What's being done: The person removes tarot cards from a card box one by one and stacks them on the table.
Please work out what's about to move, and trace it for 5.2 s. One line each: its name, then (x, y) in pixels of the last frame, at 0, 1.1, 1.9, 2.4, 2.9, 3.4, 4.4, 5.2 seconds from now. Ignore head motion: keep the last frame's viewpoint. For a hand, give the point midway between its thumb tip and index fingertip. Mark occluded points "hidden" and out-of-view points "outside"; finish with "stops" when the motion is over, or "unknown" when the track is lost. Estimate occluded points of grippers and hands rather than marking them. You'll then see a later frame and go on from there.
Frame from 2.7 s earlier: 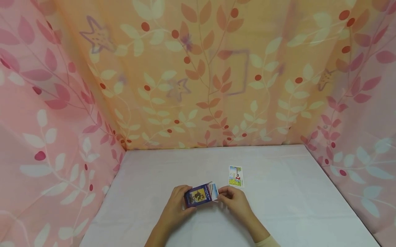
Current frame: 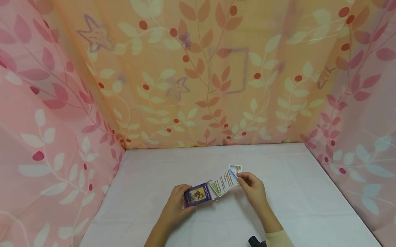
card with printed text: (224, 183) (232, 175) (237, 171) (237, 171) (236, 173) stops
right hand: (238, 178) (242, 166) (246, 161) (244, 161) (242, 161) (240, 163) stops

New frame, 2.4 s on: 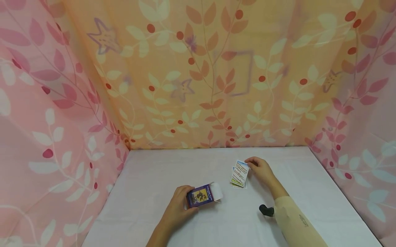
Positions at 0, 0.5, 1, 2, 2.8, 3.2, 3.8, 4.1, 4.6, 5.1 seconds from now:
right hand: (247, 164) (245, 163) (243, 165) (243, 166) (243, 166) (244, 165) (245, 170) (241, 174) (233, 184) (227, 191)

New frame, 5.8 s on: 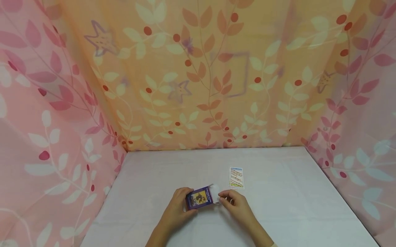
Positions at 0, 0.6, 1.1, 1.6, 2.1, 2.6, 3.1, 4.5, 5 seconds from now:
right hand: (219, 199) (217, 201) (215, 201) (215, 203) (215, 203) (218, 201) (220, 198) (225, 194) (229, 192)

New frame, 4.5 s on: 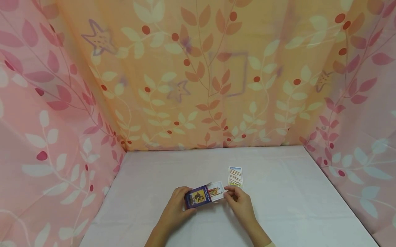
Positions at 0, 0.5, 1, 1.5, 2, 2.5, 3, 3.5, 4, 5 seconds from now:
white tarot card with orange figure: (216, 191) (217, 190) (220, 188) (222, 185) (227, 181) (232, 177) (237, 174) stops
right hand: (224, 193) (228, 191) (231, 188) (236, 184) (241, 180) (246, 175) (249, 171) (249, 166) (248, 164) (242, 162)

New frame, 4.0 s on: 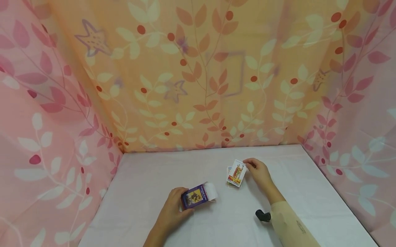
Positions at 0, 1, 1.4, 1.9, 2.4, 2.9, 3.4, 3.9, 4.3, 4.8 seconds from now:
right hand: (246, 164) (241, 162) (239, 164) (239, 165) (239, 166) (239, 166) (239, 166) (240, 165) (241, 166) (240, 170)

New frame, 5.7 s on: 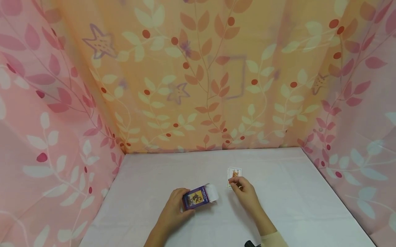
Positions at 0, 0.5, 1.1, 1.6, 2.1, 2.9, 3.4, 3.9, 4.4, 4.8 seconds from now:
right hand: (230, 184) (227, 187) (221, 192) (215, 198) (211, 201) (211, 201) (211, 202) (211, 201) (213, 200) (214, 199)

